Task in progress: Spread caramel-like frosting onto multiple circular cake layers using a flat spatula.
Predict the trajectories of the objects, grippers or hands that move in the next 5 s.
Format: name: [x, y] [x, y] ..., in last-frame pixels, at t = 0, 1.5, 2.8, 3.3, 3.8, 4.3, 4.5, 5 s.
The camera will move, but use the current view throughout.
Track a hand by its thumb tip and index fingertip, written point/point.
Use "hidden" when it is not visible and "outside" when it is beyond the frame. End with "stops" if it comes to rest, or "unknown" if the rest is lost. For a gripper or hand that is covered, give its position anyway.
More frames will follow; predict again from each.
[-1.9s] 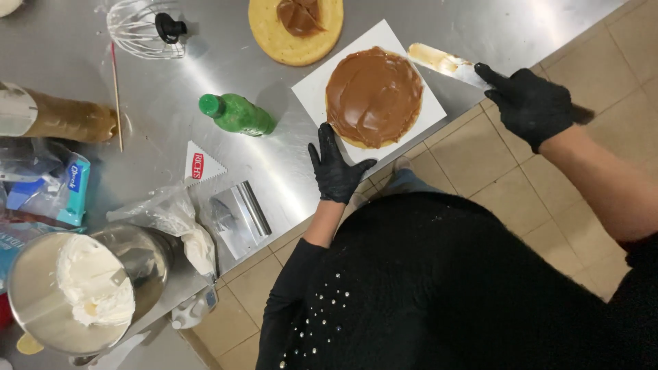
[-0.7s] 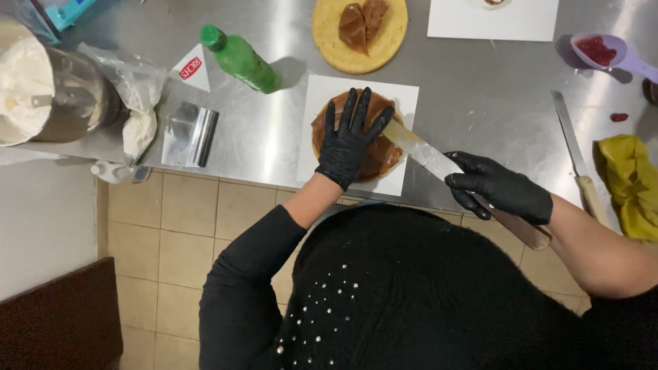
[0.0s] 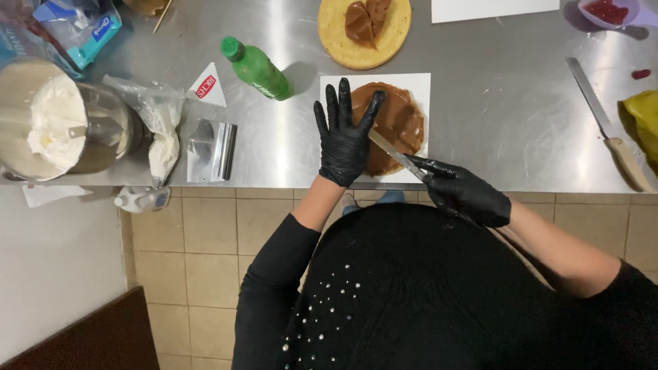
flat metal spatula with wooden handle: [424, 176] [418, 165] [428, 85] [426, 78] [420, 65] [419, 63] [418, 61] [401, 42]
green plastic bottle: [258, 70] [258, 70] [258, 70] [315, 26] outside outside outside [236, 46]
left hand: [358, 130]/[380, 94] [305, 159]/[292, 122] [289, 97]/[223, 75] [288, 41]/outside outside outside [294, 12]/outside [273, 61]/[222, 44]
right hand: [425, 178]/[412, 159] [426, 179]/[421, 157] [433, 122]/[434, 86] [427, 88]/[416, 64] [421, 70]/[409, 51] [422, 69]/[408, 52] [421, 69]/[408, 53] [421, 64]/[411, 48]

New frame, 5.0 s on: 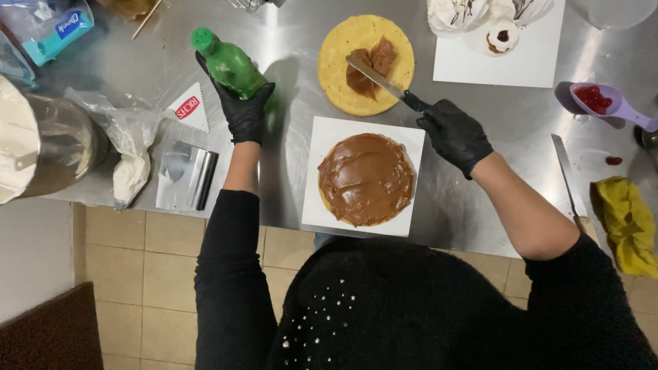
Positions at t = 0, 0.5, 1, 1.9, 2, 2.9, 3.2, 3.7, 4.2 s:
flat metal spatula with wooden handle: [407, 98] [426, 95] [434, 70] [439, 95] [441, 98] [453, 85] [458, 118] [422, 93] [460, 108]
left hand: [273, 90]/[217, 61] [326, 141]/[305, 102] [359, 113]/[326, 44] stops
right hand: [423, 123]/[415, 105] [453, 110]/[416, 91] [459, 90]/[424, 66] [448, 111]/[435, 92] [452, 118]/[439, 97] [464, 109]/[452, 83] [474, 143]/[474, 127] [435, 113]/[422, 88] [479, 129]/[448, 104]

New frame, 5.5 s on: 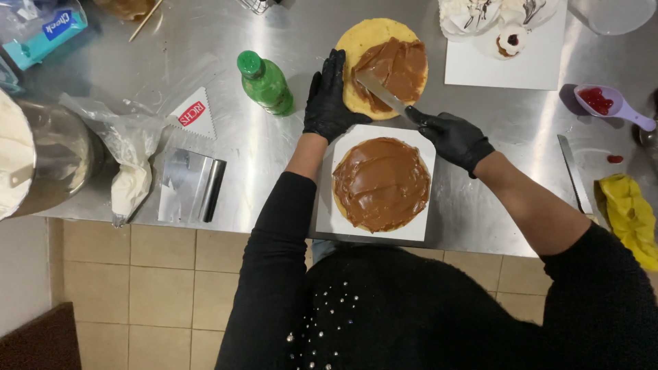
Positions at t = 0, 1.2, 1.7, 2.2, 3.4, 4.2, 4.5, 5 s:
flat metal spatula with wooden handle: [410, 112] [428, 65] [475, 78] [490, 63] [457, 101] [436, 121] [443, 129] [450, 117]
left hand: [373, 121]/[339, 52] [371, 114]/[343, 41] [372, 107]/[345, 36] [373, 109]/[344, 35] [377, 110]/[351, 38] [377, 106]/[349, 32] [376, 105]/[347, 33] [373, 108]/[344, 36]
right hand: [422, 130]/[411, 108] [431, 111]/[434, 64] [470, 126]/[477, 87] [486, 119]/[499, 70] [459, 144]/[459, 113] [438, 155]/[443, 123] [442, 166]/[447, 136] [451, 154]/[457, 122]

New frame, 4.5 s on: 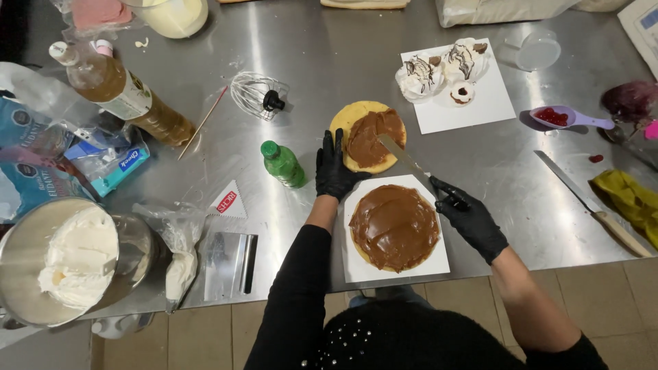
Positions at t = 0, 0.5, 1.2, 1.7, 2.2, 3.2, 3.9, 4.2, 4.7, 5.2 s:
flat metal spatula with wooden handle: [428, 178] [428, 167] [428, 144] [432, 151] [417, 154] [407, 138] [419, 152] [400, 150] [426, 165] [422, 151]
left hand: [371, 174]/[337, 129] [369, 177]/[335, 131] [371, 179]/[335, 134] [370, 180]/[334, 137] stops
right hand: [437, 207]/[434, 183] [440, 195]/[435, 169] [444, 177]/[435, 152] [447, 180]/[439, 158] [434, 171]/[419, 153] [420, 154]/[408, 139] [428, 168]/[420, 150] [404, 163]/[397, 147] [442, 182]/[426, 164] [441, 171]/[427, 154]

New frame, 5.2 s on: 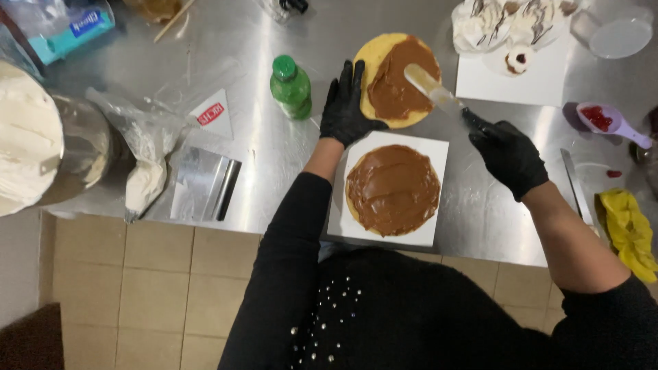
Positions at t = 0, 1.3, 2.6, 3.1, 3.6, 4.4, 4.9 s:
flat metal spatula with wooden handle: [462, 109] [441, 68] [397, 94] [399, 112] [436, 127] [450, 117] [427, 80]
right hand: [472, 139]/[466, 114] [459, 86]/[434, 65] [403, 111]/[396, 90] [409, 130]/[397, 107] [453, 151]/[436, 129] [477, 123]/[457, 118] [452, 84]/[420, 77]

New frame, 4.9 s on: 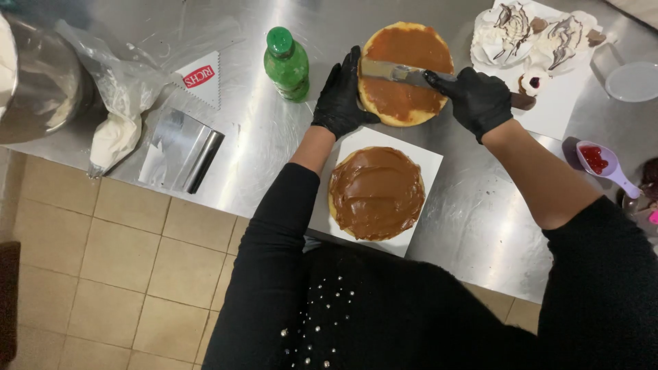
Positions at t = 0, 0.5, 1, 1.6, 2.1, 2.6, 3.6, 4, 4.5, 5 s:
flat metal spatula with wooden handle: [434, 80] [423, 111] [491, 126] [448, 74] [489, 136] [465, 142] [496, 155] [499, 151] [476, 93] [462, 145]
round yellow cake layer with caramel: [406, 74] [406, 74] [406, 74] [407, 75] [422, 85] [427, 87] [433, 86] [428, 87] stops
left hand: [380, 121]/[356, 49] [382, 122]/[360, 49] [381, 120]/[359, 48] [380, 122]/[360, 52] [384, 121]/[361, 50] [390, 128]/[385, 55] [391, 129]/[388, 56] [367, 88]/[384, 37] [356, 101]/[365, 67] [408, 132]/[458, 96]
right hand: [458, 89]/[428, 76] [434, 125]/[424, 109] [505, 144]/[490, 125] [459, 96]/[445, 69] [483, 164]/[491, 136] [467, 167]/[470, 141] [502, 171]/[492, 156] [493, 171]/[493, 158] [468, 113]/[459, 115] [461, 158]/[450, 143]

